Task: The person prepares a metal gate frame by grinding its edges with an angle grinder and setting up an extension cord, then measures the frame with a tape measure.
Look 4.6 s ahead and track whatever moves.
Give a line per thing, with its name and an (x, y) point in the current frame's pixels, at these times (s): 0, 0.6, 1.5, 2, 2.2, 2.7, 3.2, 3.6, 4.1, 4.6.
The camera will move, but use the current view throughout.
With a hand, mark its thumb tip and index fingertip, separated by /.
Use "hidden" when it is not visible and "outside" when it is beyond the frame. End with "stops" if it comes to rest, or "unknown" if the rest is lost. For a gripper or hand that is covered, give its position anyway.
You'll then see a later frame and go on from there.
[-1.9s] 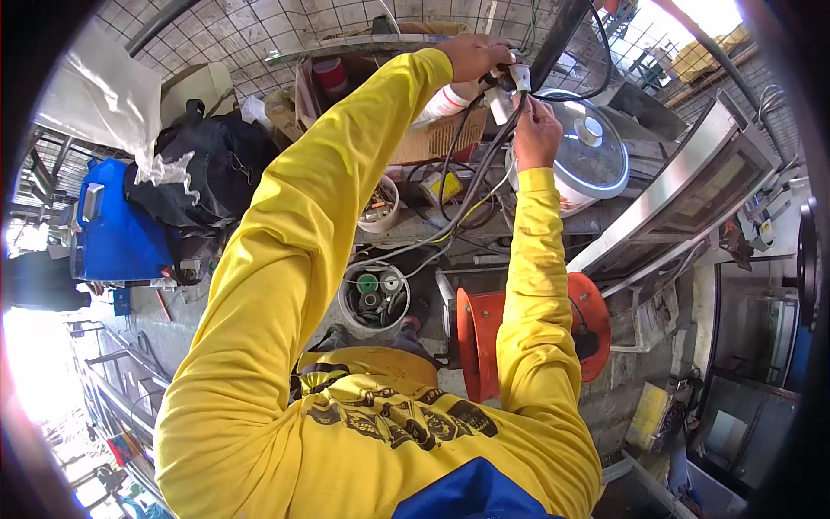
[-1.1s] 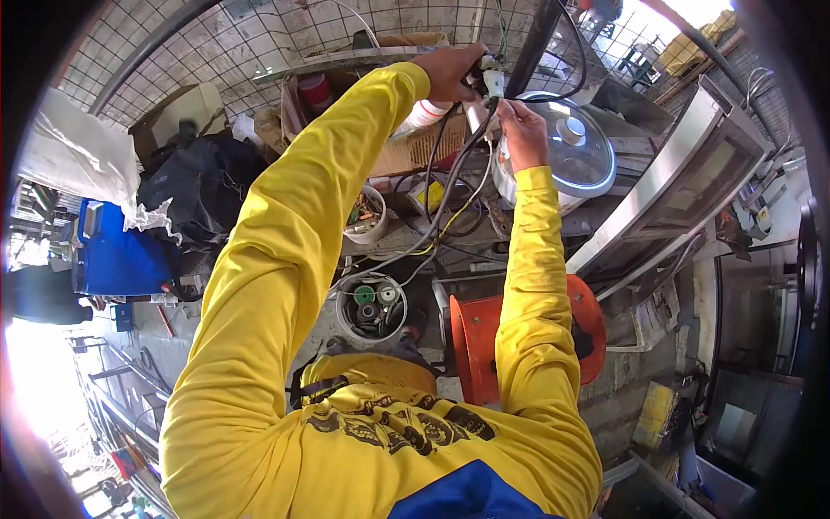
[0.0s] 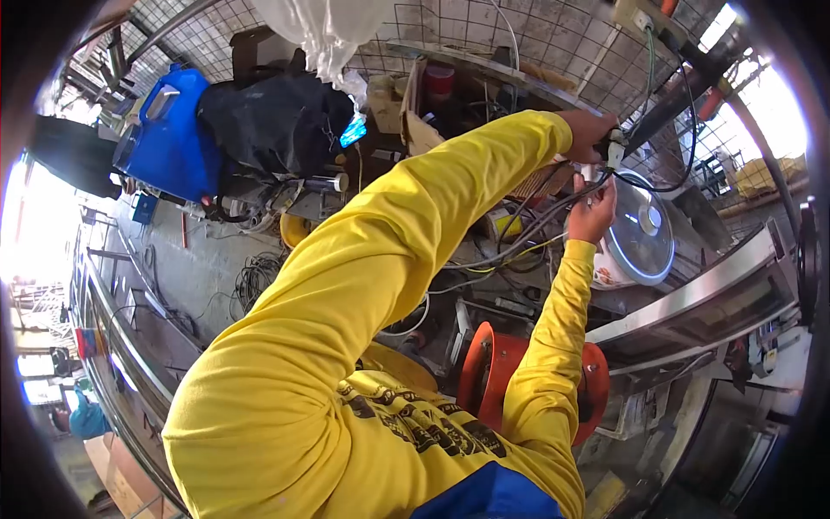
grey extension cord with white socket block: hidden hidden hidden hidden hidden (263, 302) (263, 302) (259, 302) (234, 310) (186, 338)
left hand: (598, 162)/(611, 128) (608, 178)/(616, 124) (622, 170)/(616, 125) (412, 258)/(413, 248) (310, 340)/(306, 335) (257, 378)/(260, 380) (254, 375)/(260, 380) (271, 368)/(266, 380) (265, 364)/(265, 375) (196, 325)/(203, 320)
right hand: (577, 177)/(607, 171) (582, 202)/(618, 194) (615, 201)/(619, 198) (530, 184)/(534, 198) (312, 302)/(322, 306) (239, 342)/(242, 332) (256, 303)/(263, 297) (260, 301)/(262, 299) (236, 308)/(233, 306) (182, 337)/(180, 337)

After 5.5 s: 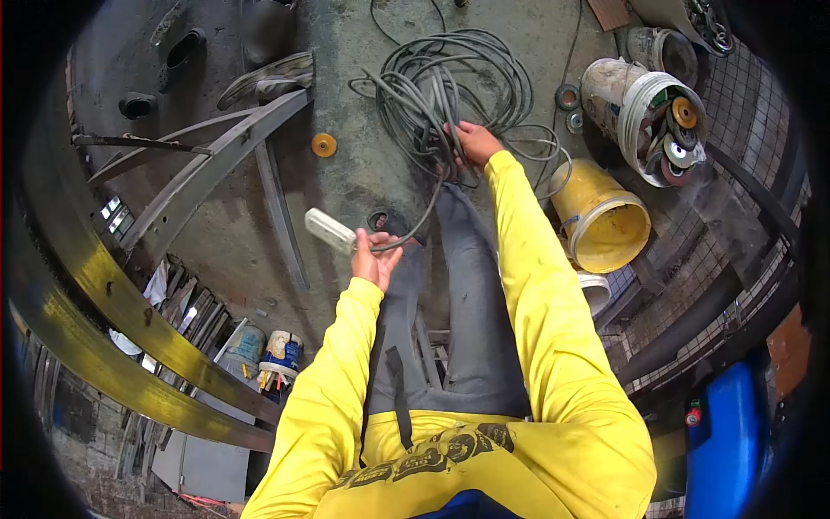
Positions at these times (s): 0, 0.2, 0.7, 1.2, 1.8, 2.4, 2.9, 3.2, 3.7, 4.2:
grey extension cord with white socket block: (331, 231) (361, 177) hidden hidden hidden hidden hidden hidden hidden outside
left hand: (360, 232)/(386, 241) (389, 234)/(392, 252) (434, 133)/(433, 135) (357, 510)/(288, 473) outside unknown
right hand: (448, 129)/(450, 136) (460, 139)/(464, 135) (492, 290)/(494, 272) (640, 281)/(613, 294) unknown

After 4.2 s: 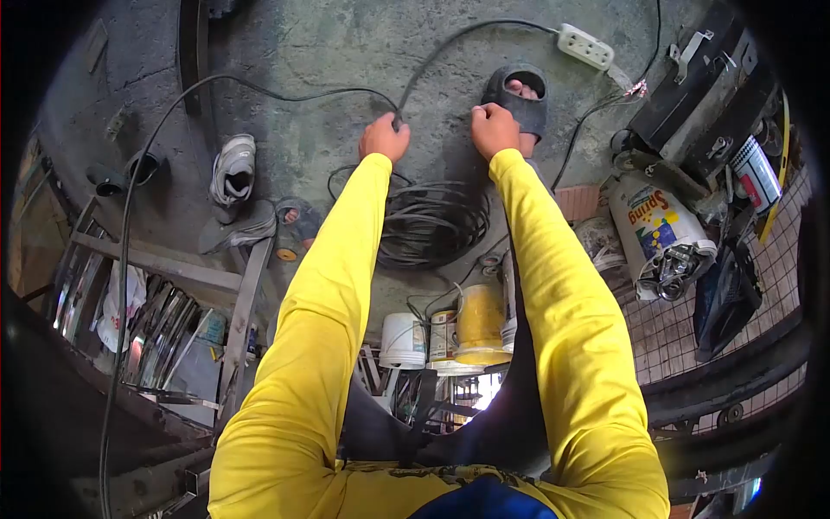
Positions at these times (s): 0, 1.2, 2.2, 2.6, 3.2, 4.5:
black power cord with plug: (397, 123) hidden hidden (681, 135) (637, 91) hidden

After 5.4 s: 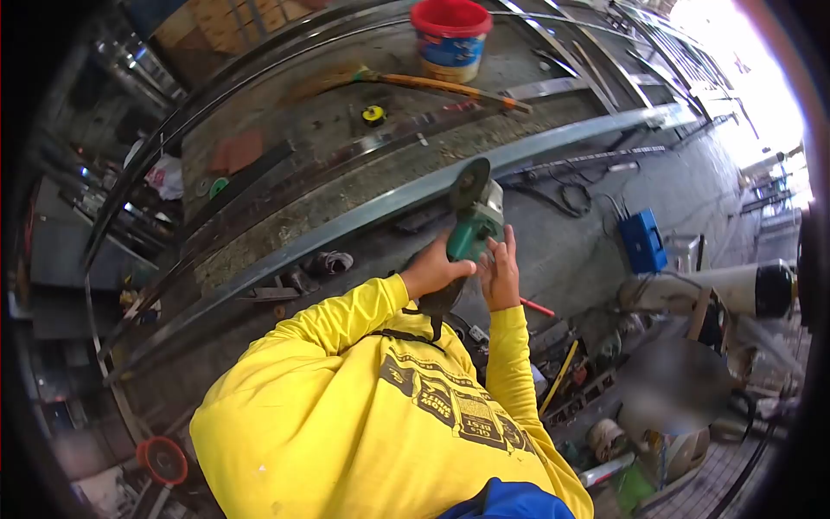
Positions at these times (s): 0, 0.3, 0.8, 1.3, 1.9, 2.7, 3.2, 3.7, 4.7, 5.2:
green angle grinder: (469, 231) (345, 105) (315, 110) stops
straw broom with orange handle: (409, 82) (409, 82) (409, 82) (404, 85) (422, 76) (577, 232) (550, 209) hidden hidden hidden
yellow and black tape measure: (373, 115) (373, 115) (373, 115) (373, 115) (373, 115) (373, 115) (373, 115) (373, 115) (381, 100) (617, 109)
left hand: (470, 265)/(461, 232) (365, 123)/(342, 119) (335, 118)/(311, 124) (342, 125)/(328, 119) (439, 125)/(437, 127) (544, 170)/(541, 169) (555, 201)/(550, 201) (535, 194)/(530, 195) (393, 103)/(372, 91) (609, 92)/(619, 105)
right hand: (501, 247)/(507, 228) (492, 242)/(486, 243) (510, 187)/(506, 190) (444, 91)/(449, 75) (514, 100)/(518, 93) (580, 240)/(579, 253) (574, 222)/(573, 232) (527, 201)/(523, 207) (610, 226)/(612, 234) (627, 204)/(627, 211)

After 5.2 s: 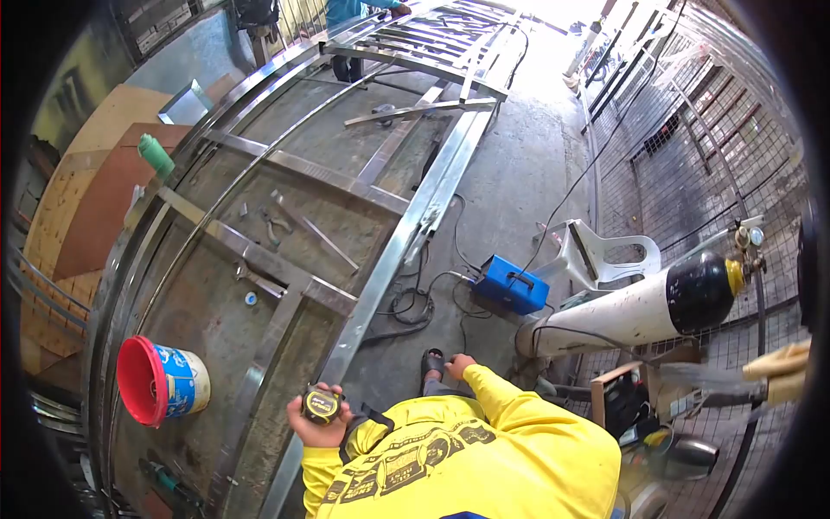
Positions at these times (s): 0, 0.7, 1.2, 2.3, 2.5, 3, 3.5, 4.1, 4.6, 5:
yellow and black tape measure: (320, 405) (390, 258) (391, 210) (397, 204) (402, 209) (417, 223) (416, 224) (408, 203) (331, 187) (330, 187)
short stainless steel bar: (421, 109) (421, 109) (421, 109) (436, 58) (439, 36) (428, 90) (422, 129) stops
left hand: (294, 397)/(321, 387) (372, 247)/(392, 244) (370, 208)/(381, 202) (377, 204)/(385, 197) (383, 209)/(391, 202) (397, 222)/(405, 215) (396, 224)/(405, 216) (393, 199)/(396, 200) (341, 186)/(323, 185) (339, 189)/(319, 183)
right hand: (445, 365)/(451, 364) (494, 253)/(493, 260) (429, 106)/(425, 118) (441, 53)/(438, 56) (450, 30)/(446, 33) (432, 84)/(430, 88) (421, 123)/(420, 127) (414, 128)/(410, 135) (474, 164)/(471, 165) (507, 230)/(508, 228)

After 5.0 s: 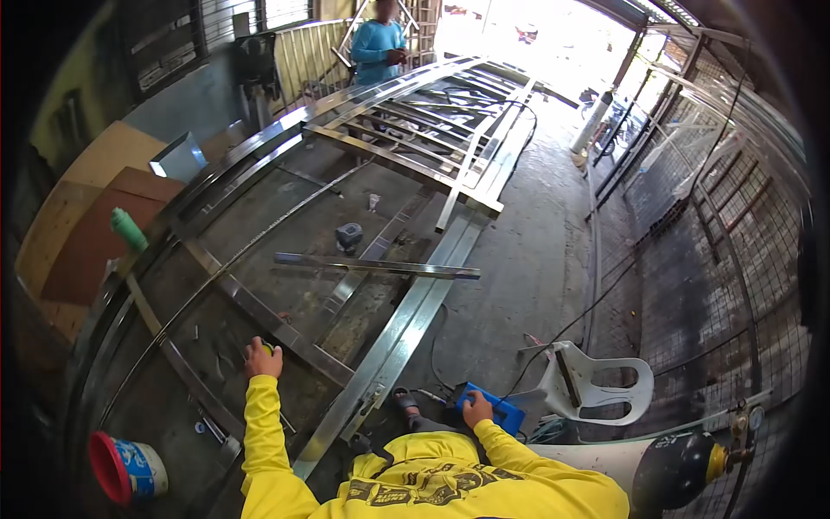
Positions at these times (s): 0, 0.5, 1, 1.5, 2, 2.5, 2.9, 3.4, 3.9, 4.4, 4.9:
yellow and black tape measure: (267, 348) (267, 363) (273, 362) (279, 361) (279, 361) hidden hidden hidden hidden hidden hidden
long thin black cable: (629, 266) (629, 266) (629, 266) (582, 302) hidden hidden hidden hidden hidden hidden hidden
left hand: (277, 350)/(258, 339) (278, 363)/(256, 349) (324, 346)/(318, 345) (452, 287)/(447, 287) (521, 257)/(519, 255) (542, 220)/(539, 223) (591, 179)/(588, 180) (602, 167)/(600, 168) (620, 115)/(619, 118) (641, 127)/(640, 129) (639, 151)/(639, 153)
right hand: (468, 399)/(470, 395) (776, 327)/(748, 293) (616, 294)/(603, 302) (578, 311)/(576, 311) (574, 270)/(570, 271) (576, 330)/(577, 334) (569, 298)/(569, 306) (601, 231)/(601, 238) (598, 228)/(597, 234) (617, 189)/(617, 193) (600, 187)/(596, 191)

